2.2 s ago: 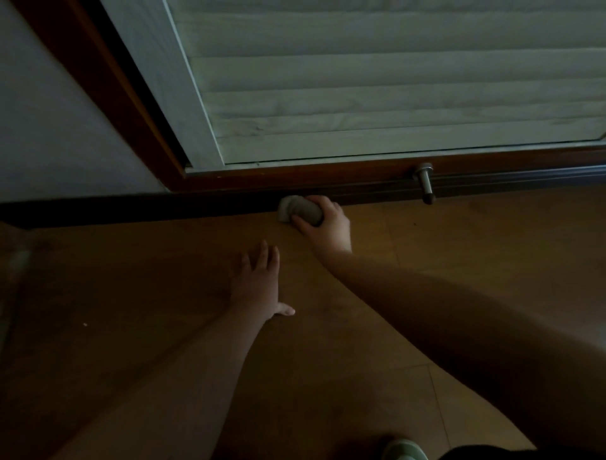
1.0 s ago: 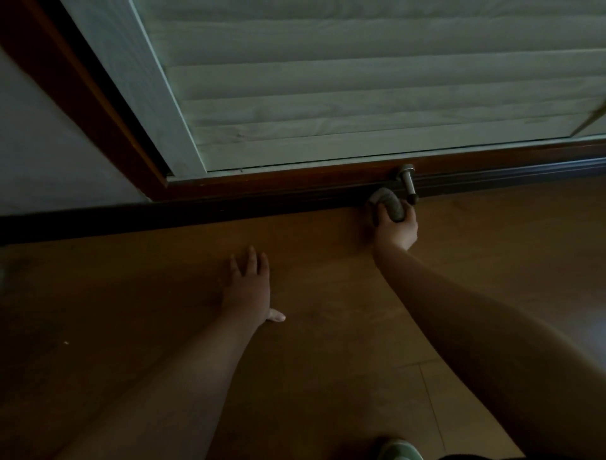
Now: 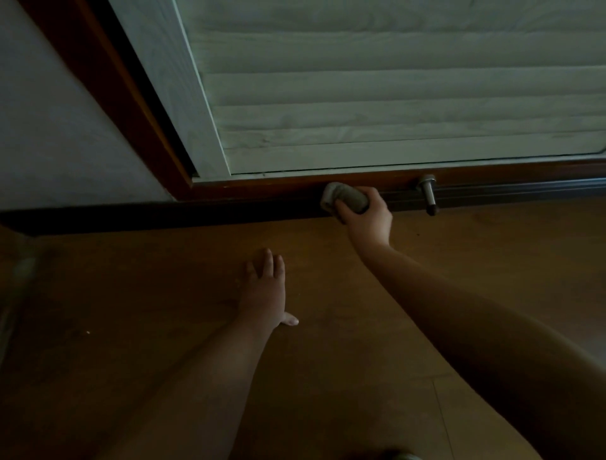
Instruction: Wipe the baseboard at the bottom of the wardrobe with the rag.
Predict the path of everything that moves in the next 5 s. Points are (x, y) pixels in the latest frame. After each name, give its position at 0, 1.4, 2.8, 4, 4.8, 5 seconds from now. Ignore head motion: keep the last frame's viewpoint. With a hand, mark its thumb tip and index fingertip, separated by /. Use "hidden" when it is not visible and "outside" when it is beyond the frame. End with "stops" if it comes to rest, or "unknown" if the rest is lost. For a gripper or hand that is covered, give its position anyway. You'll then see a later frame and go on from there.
grey knitted rag: (344, 196) (400, 217) (403, 212) (453, 197) (536, 192) (518, 223)
left hand: (295, 320)/(278, 254) (364, 313)/(357, 247) (365, 313)/(357, 248) (364, 314)/(358, 248) (367, 312)/(361, 249) (368, 313)/(364, 251)
right hand: (340, 203)/(352, 192) (395, 225)/(407, 210) (400, 218)/(413, 208) (444, 207)/(454, 188) (527, 198)/(542, 189) (508, 230)/(527, 214)

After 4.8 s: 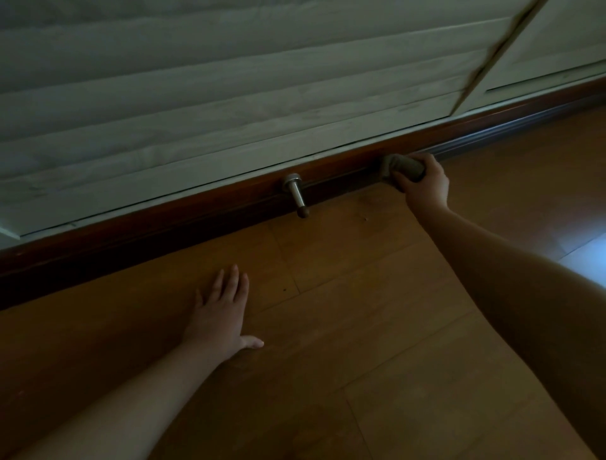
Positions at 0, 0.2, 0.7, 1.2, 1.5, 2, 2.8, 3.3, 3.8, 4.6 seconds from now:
grey knitted rag: (402, 167) (394, 202) (406, 229) (404, 228) (405, 226) (400, 227) (401, 228) (368, 223) (333, 205) (427, 174)
left hand: (264, 341)/(246, 270) (265, 341)/(250, 271) (270, 345)/(248, 271) (257, 340)/(245, 272) (261, 306)/(252, 261) (347, 274)/(327, 243) (378, 292)/(325, 243) (369, 306)/(331, 247) stops
right hand: (396, 175)/(408, 163) (386, 211)/(400, 190) (402, 235)/(419, 215) (400, 233)/(415, 217) (399, 233)/(414, 216) (401, 234)/(414, 216) (403, 235)/(414, 215) (365, 236)/(373, 215) (336, 214)/(341, 196) (428, 184)/(437, 171)

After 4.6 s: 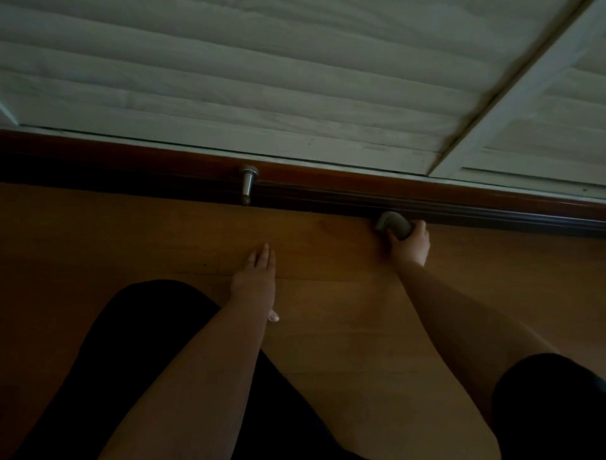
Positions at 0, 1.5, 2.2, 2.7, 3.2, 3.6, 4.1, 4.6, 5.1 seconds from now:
grey knitted rag: (394, 224) (385, 215) (269, 185) (347, 193) (419, 230) (429, 309) (417, 317) (412, 313) (417, 307)
left hand: (273, 319)/(271, 248) (272, 312)/(270, 245) (275, 310)/(272, 247) (274, 314)/(274, 247) (293, 302)/(290, 249) (342, 317)/(344, 263) (373, 318)/(373, 250) (368, 320)/(376, 248) (383, 316)/(369, 263)
right hand: (390, 233)/(406, 225) (380, 222)/(395, 211) (267, 191)/(279, 178) (346, 199)/(359, 184) (411, 239)/(430, 218) (422, 321)/(435, 290) (420, 332)/(431, 304) (422, 344)/(429, 312) (423, 321)/(426, 293)

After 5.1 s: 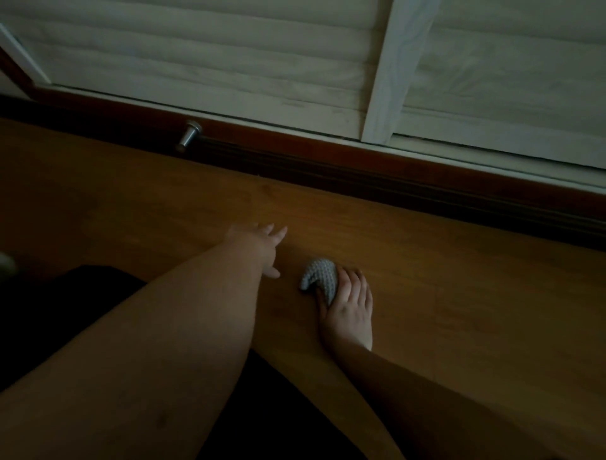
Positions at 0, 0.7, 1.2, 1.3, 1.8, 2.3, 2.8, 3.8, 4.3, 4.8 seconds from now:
grey knitted rag: (321, 278) (339, 211) (328, 193) (340, 195) (437, 216) (463, 221) (328, 182) (473, 210) (383, 199) (329, 162)
left hand: (276, 275)/(283, 225) (316, 299)/(319, 225) (314, 298)/(319, 224) (315, 299)/(318, 224) (316, 296)/(317, 224) (315, 294)/(322, 224) (308, 269)/(315, 224) (306, 286)/(318, 230) stops
right hand: (319, 291)/(341, 268) (336, 218)/(353, 202) (323, 195)/(342, 185) (335, 197)/(353, 187) (434, 219)/(451, 208) (456, 224)/(480, 219) (325, 185)/(341, 176) (466, 213)/(488, 206) (377, 203)/(398, 193) (328, 159)/(347, 156)

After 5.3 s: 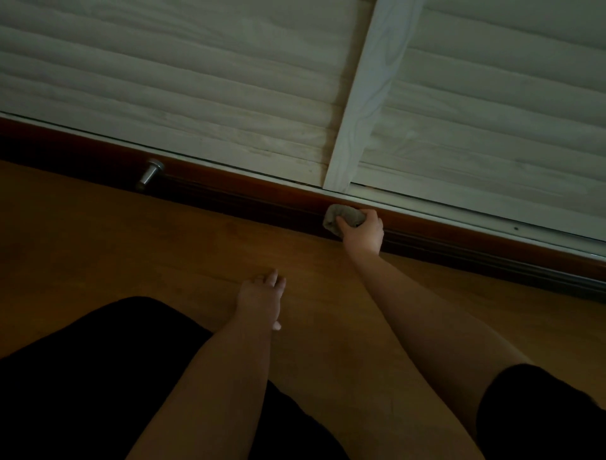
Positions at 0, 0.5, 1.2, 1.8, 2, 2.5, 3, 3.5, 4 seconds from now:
grey knitted rag: (343, 217) (415, 237) (485, 346) (484, 362) (478, 361) (474, 357) (455, 344) (397, 257) (446, 269)
left hand: (279, 324)/(286, 273) (315, 316)/(309, 274) (341, 318)/(356, 277) (396, 358)/(406, 299) (392, 365)/(403, 303) (408, 255)/(422, 238) (392, 242)/(405, 203) (401, 242)/(406, 203) (392, 244)/(402, 207)
right hand: (342, 217)/(358, 212) (413, 238)/(432, 233) (476, 350)/(494, 335) (479, 367)/(492, 345) (475, 365)/(487, 350) (476, 360)/(480, 349) (452, 356)/(459, 332) (392, 260)/(405, 251) (444, 273)/(455, 263)

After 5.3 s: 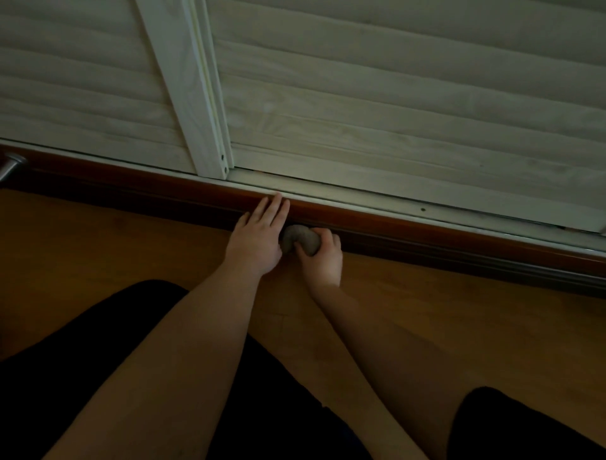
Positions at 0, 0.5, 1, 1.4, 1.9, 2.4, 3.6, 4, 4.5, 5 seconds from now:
grey knitted rag: (301, 239) (395, 257) (396, 264) (301, 231) (326, 231) (407, 244) (436, 300) (497, 342) (501, 361) (498, 359)
left hand: (280, 238)/(285, 195) (279, 237)/(286, 195) (280, 236)/(285, 195) (271, 247)/(285, 195) (280, 241)/(283, 197) (279, 242)/(282, 198) (293, 259)/(309, 218) (394, 310)/(396, 264) (409, 358)/(418, 291) (393, 339)/(421, 290)
right hand: (299, 244)/(310, 230) (390, 261)/(403, 250) (390, 271)/(413, 256) (297, 236)/(312, 220) (324, 234)/(338, 222) (405, 246)/(421, 236) (434, 310)/(445, 285) (491, 350)/(513, 325) (497, 371)/(512, 347) (504, 365)/(509, 351)

